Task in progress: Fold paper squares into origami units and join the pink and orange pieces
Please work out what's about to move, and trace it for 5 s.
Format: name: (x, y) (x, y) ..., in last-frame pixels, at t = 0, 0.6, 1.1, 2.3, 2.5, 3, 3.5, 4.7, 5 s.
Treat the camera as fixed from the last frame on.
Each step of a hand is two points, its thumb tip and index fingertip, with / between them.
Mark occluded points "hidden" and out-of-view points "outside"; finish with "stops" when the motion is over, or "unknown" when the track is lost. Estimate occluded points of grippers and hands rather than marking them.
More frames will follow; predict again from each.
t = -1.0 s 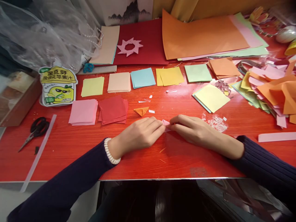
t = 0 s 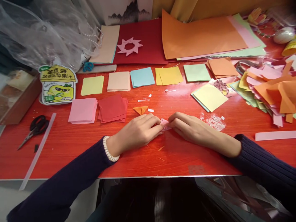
left hand: (162, 132)/(164, 127) (162, 132)/(163, 125) (162, 132)/(164, 126) (162, 132)/(163, 127) (161, 133)/(166, 128) (161, 132)/(168, 127) (162, 133)/(166, 129) (158, 139)/(166, 131) (160, 134)/(163, 128)
right hand: (173, 127)/(170, 127) (172, 126)/(170, 127) (173, 128)/(168, 129) (177, 127)/(168, 129) (177, 128)/(169, 129) (177, 130)/(169, 131) (176, 129)/(170, 129) (178, 129)/(174, 126) (172, 127)/(169, 121)

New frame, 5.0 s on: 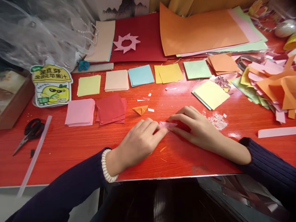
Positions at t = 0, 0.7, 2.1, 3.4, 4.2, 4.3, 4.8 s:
pink folded origami unit: (167, 126) (164, 146) (164, 127) (164, 126) (160, 126) (160, 126) (160, 129)
left hand: (161, 135)/(164, 128) (163, 140)/(162, 139) (161, 125)/(162, 119) (167, 133)/(173, 116) (163, 124)/(163, 118) stops
right hand: (173, 127)/(170, 121) (176, 122)/(176, 124) (166, 133)/(164, 140) (169, 130)/(164, 131) (165, 133)/(162, 134) (165, 134)/(160, 134) (166, 135)/(159, 134)

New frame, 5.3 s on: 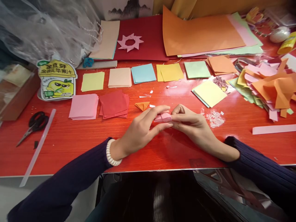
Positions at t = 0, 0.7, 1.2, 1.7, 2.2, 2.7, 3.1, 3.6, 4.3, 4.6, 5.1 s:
pink folded origami unit: (165, 118) (163, 121) (165, 123) (162, 120) (164, 121) (166, 123) (165, 121) (168, 128) (173, 125) (174, 124) (177, 125)
left hand: (170, 127)/(171, 110) (166, 126)/(167, 122) (164, 127)/(165, 124) (167, 125)/(166, 118) (164, 122)/(164, 124) (168, 124)/(164, 124) (164, 116)/(168, 115) (165, 121)/(167, 122) (165, 124)/(169, 122) (164, 121)/(169, 121) (166, 127)/(174, 121)
right hand: (171, 123)/(164, 118) (170, 126)/(170, 120) (165, 129)/(167, 123) (168, 125)/(168, 123) (169, 124)/(166, 122) (168, 125)/(166, 125) (171, 120)/(168, 123) (170, 120)/(169, 128) (170, 119)/(173, 128) (171, 118)/(173, 126) (171, 125)/(179, 132)

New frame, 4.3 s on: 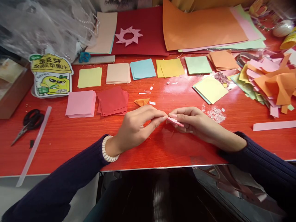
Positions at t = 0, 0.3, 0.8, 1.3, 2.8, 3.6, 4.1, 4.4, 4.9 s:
pink folded origami unit: (174, 121) (175, 121) (178, 122) (168, 117) (171, 113) (171, 113) (172, 111) (169, 114) (162, 116)
left hand: (166, 121)/(169, 119) (164, 118)/(170, 118) (167, 124)/(175, 117) (165, 120)/(165, 120) (161, 115)/(164, 116) (158, 117)/(163, 113) (154, 110)/(157, 108) (163, 120)/(166, 114) (166, 117)/(159, 121)
right hand: (170, 116)/(174, 125) (172, 115)/(174, 123) (172, 122)/(180, 129) (172, 121)/(167, 118) (176, 116)/(172, 115) (175, 117)/(171, 115) (178, 113)/(176, 113) (173, 119)/(170, 116) (169, 122)/(165, 121)

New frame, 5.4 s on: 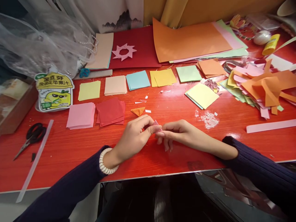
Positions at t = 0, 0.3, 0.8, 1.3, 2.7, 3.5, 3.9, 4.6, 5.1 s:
pink folded origami unit: (157, 127) (158, 129) (158, 130) (155, 134) (161, 124) (161, 127) (159, 125) (159, 129) (161, 127)
left hand: (161, 126)/(154, 134) (162, 123)/(157, 132) (162, 125)/(157, 132) (158, 121)/(156, 135) (157, 129)/(159, 123) (159, 126)/(162, 128) (157, 125)/(159, 125) (160, 131)/(158, 130) (159, 130)/(160, 128)
right hand: (161, 135)/(160, 143) (160, 135)/(163, 143) (158, 138)/(163, 146) (159, 141)/(165, 147) (161, 130)/(168, 139) (162, 132)/(169, 141) (162, 131)/(168, 141) (165, 130)/(163, 130) (165, 132)/(165, 130)

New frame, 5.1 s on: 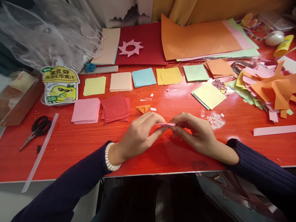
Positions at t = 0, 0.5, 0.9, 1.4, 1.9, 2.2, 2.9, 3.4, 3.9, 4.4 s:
pink folded origami unit: (167, 125) (169, 117) (175, 114) (176, 117) (178, 113) (176, 115) (172, 119) stops
orange folded origami unit: (143, 109) (143, 109) (147, 109) (157, 116) (160, 121) (154, 115) (160, 115) (164, 118) (160, 116) (161, 118)
left hand: (166, 128)/(167, 126) (150, 113)/(147, 102) (149, 111)/(150, 110) (157, 117)/(161, 114) (158, 123)/(162, 122) (159, 117)/(157, 111) (160, 113)/(156, 110) (162, 117)/(166, 113) (160, 119)/(164, 103) (162, 124)/(165, 116)
right hand: (172, 130)/(172, 128) (173, 121)/(177, 125) (177, 115)/(180, 120) (171, 119)/(173, 110) (176, 117)/(176, 115) (174, 119)/(169, 116) (171, 122)/(166, 122) (171, 121)/(166, 121) (171, 117)/(168, 112) (170, 124)/(168, 123)

